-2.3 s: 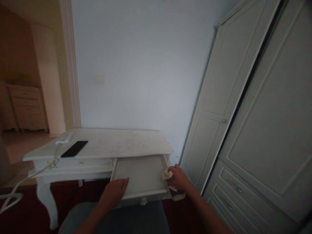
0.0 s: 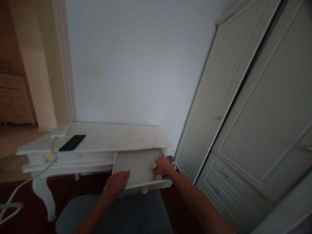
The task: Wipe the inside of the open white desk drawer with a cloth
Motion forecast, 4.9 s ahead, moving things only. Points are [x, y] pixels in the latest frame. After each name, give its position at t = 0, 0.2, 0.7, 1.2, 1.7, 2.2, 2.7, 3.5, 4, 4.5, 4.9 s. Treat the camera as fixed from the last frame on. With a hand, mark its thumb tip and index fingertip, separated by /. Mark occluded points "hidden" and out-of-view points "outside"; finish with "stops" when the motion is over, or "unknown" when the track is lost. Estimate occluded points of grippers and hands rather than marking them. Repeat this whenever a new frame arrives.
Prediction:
brown and beige cloth: [159, 169] [155, 171] [145, 168] [147, 170] [131, 171] [147, 165] [136, 167] [141, 167] [144, 168] [148, 175] [142, 175]
right hand: [154, 172]/[156, 166] [147, 176]/[150, 171] [127, 181]/[126, 170] [145, 168]/[150, 157] [125, 175]/[123, 167] [144, 166]/[147, 156] [120, 176]/[120, 166] unknown

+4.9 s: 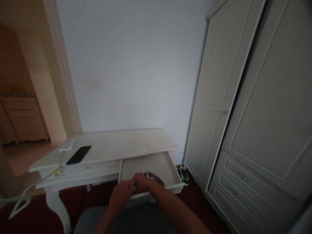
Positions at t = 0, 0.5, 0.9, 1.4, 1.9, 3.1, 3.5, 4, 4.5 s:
brown and beige cloth: [150, 181] [143, 184] [149, 178] [155, 172] [150, 182] [144, 181] [143, 182] [143, 182] [137, 179]
left hand: [133, 181]/[133, 187] [133, 179]/[133, 187] [133, 179]/[131, 188] [134, 182]/[133, 189] [134, 182]/[133, 189] [132, 181]/[132, 187] [131, 184]/[132, 185] [132, 183]/[133, 177] [132, 182]/[134, 181]
right hand: [135, 192]/[133, 186] [147, 191]/[139, 182] unknown

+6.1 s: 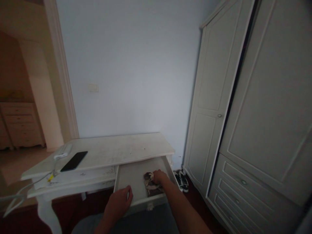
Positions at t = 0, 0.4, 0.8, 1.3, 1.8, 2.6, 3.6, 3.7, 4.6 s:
brown and beige cloth: hidden [151, 186] [151, 186] [150, 186] [153, 185] [128, 186] [155, 180] [154, 181] [131, 185]

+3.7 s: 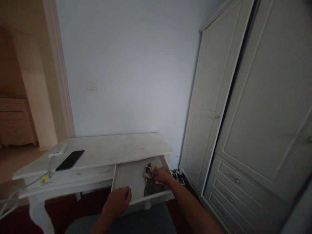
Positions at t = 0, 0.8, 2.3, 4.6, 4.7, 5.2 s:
brown and beige cloth: [152, 181] [129, 184] [155, 181] hidden [151, 183] [136, 187]
right hand: [154, 180]/[152, 172] [130, 192]/[128, 183] [159, 187]/[156, 173] unknown

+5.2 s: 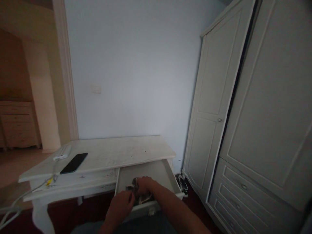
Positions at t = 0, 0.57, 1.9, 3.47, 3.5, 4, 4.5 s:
brown and beige cloth: [138, 191] [139, 190] hidden [131, 187] [131, 186] [131, 183] [158, 179]
right hand: [137, 199]/[136, 185] [143, 205]/[136, 188] unknown

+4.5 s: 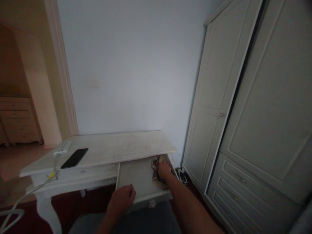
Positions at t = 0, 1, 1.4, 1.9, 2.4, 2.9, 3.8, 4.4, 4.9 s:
brown and beige cloth: [159, 173] [149, 186] [133, 183] [136, 175] [160, 174] [157, 181] [130, 179] [160, 172] [158, 181]
right hand: [159, 168]/[159, 164] [153, 194]/[148, 184] [132, 197]/[129, 188] [136, 170]/[136, 166] [158, 172]/[160, 168] [157, 189]/[157, 174] [127, 179]/[126, 176] [160, 169]/[159, 166] [158, 185]/[159, 175]

